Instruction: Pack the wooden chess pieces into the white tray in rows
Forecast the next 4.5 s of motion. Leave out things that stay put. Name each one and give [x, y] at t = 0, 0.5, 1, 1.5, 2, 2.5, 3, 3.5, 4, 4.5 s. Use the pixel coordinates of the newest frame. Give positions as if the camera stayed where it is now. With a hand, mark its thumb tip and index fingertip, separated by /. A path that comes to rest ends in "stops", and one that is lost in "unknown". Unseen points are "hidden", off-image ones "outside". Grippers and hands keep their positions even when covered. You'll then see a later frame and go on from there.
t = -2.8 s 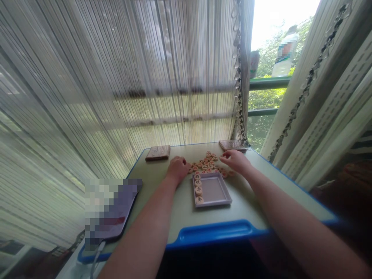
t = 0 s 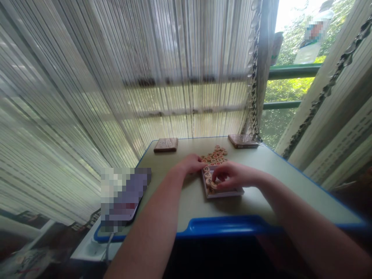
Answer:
left hand: [205, 167]/[202, 171] [206, 167]/[202, 171] [205, 168]/[202, 172] [204, 167]/[201, 172] [204, 166]/[201, 171] [200, 160]/[200, 161] [196, 161]/[200, 153] [196, 158]/[198, 153] [195, 156]/[199, 155] [194, 156]/[198, 156]
right hand: [219, 189]/[214, 185] [215, 195]/[211, 191] [217, 194]/[211, 195] [220, 188]/[220, 188] [217, 173]/[214, 174] [220, 163]/[217, 161] [225, 154]/[223, 157] [228, 159]/[227, 161] [215, 160]/[213, 163] [219, 157]/[218, 158]

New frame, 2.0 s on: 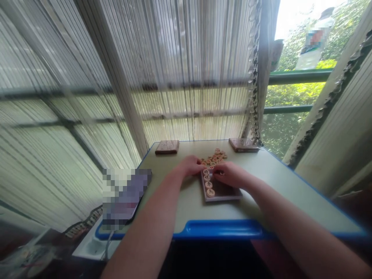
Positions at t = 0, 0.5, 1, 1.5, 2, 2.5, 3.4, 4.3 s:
round wooden chess piece: hidden hidden hidden hidden hidden [219, 160] [223, 159] [214, 172]
left hand: [203, 168]/[200, 173] [200, 161]/[200, 163] [196, 163]/[201, 155] [197, 159]/[199, 155] [195, 158]/[199, 157] [194, 158]/[198, 158] [195, 159]/[199, 160] [206, 159]/[204, 165]
right hand: [216, 175]/[213, 176] [219, 165]/[216, 163] [224, 157]/[223, 159] [228, 161]/[227, 163] [215, 163]/[213, 165] [219, 160]/[217, 160] [223, 163]/[222, 160] [218, 179]/[215, 179]

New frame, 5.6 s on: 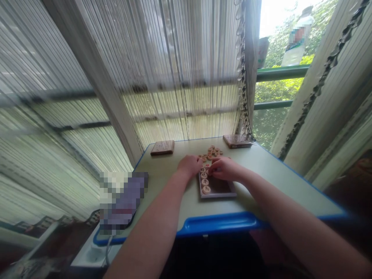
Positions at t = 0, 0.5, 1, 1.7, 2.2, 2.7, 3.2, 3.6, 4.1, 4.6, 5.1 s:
left hand: [201, 159]/[199, 165] [201, 159]/[199, 165] [201, 160]/[199, 164] [199, 158]/[197, 164] [199, 156]/[197, 162] [197, 155]/[196, 161] [202, 157]/[203, 154] [203, 153]/[206, 155] [204, 155]/[206, 161] [196, 152]/[198, 151] [195, 167]/[194, 164]
right hand: [213, 173]/[209, 176] [213, 179]/[209, 182] [214, 186]/[210, 191] [230, 159]/[227, 158] [229, 160]/[226, 158] [225, 159]/[224, 157] [218, 155]/[215, 155] [224, 155]/[219, 155] [225, 156]/[223, 156] [226, 156]/[222, 155] [219, 154]/[215, 154]

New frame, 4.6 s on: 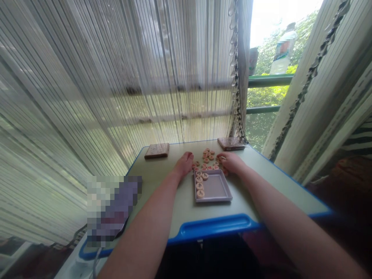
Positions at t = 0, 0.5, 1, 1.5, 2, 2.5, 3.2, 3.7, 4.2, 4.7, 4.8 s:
left hand: [191, 155]/[193, 154] [190, 170]/[189, 167] [190, 173]/[191, 170] [204, 165]/[201, 162] [195, 161]/[197, 162] [196, 164]/[197, 166] stops
right hand: [220, 159]/[216, 158] [214, 157]/[210, 157] [210, 173]/[208, 173] [205, 162]/[205, 164] [207, 167]/[209, 169] [206, 172]/[211, 177] [208, 180]/[203, 174] [207, 177]/[204, 174] [210, 175]/[208, 176] [213, 177]/[211, 178] [213, 178]/[209, 178]

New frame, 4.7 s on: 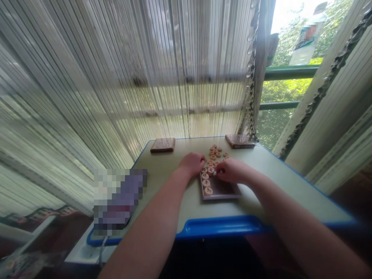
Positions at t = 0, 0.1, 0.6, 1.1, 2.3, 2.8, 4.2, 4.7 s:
round wooden chess piece: hidden hidden hidden [216, 164] [213, 157] [212, 158] [214, 183] [215, 183]
left hand: [203, 161]/[204, 162] [203, 161]/[204, 163] [200, 158]/[203, 158] [201, 161]/[203, 160] [205, 155]/[202, 155] [214, 163]/[210, 157] [201, 167]/[200, 169] [202, 167]/[201, 168]
right hand: [220, 174]/[218, 176] [220, 175]/[215, 176] [217, 169]/[214, 169] [219, 168]/[214, 167] [215, 159]/[211, 156] [213, 162]/[210, 156] [217, 186]/[216, 183] [216, 185]/[215, 182]

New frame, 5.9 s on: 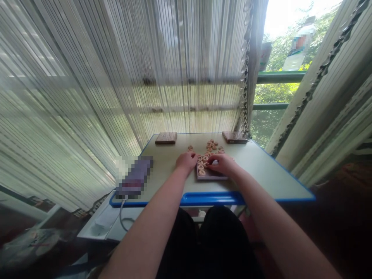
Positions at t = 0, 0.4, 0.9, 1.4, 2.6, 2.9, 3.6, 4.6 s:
round wooden chess piece: hidden hidden hidden [224, 160] [224, 154] [223, 154] [214, 166] [207, 166]
left hand: [199, 155]/[198, 158] [201, 155]/[198, 158] [200, 155]/[198, 158] [197, 146]/[197, 148] [206, 142]/[206, 146] [205, 141]/[205, 145] [203, 140]/[203, 146] [202, 140]/[202, 146]
right hand: [208, 166]/[208, 164] [208, 166]/[208, 164] [218, 153]/[216, 154] [233, 156]/[232, 152] [223, 155]/[221, 154] [222, 154]/[223, 154] [215, 163]/[214, 163] [207, 165]/[206, 161]

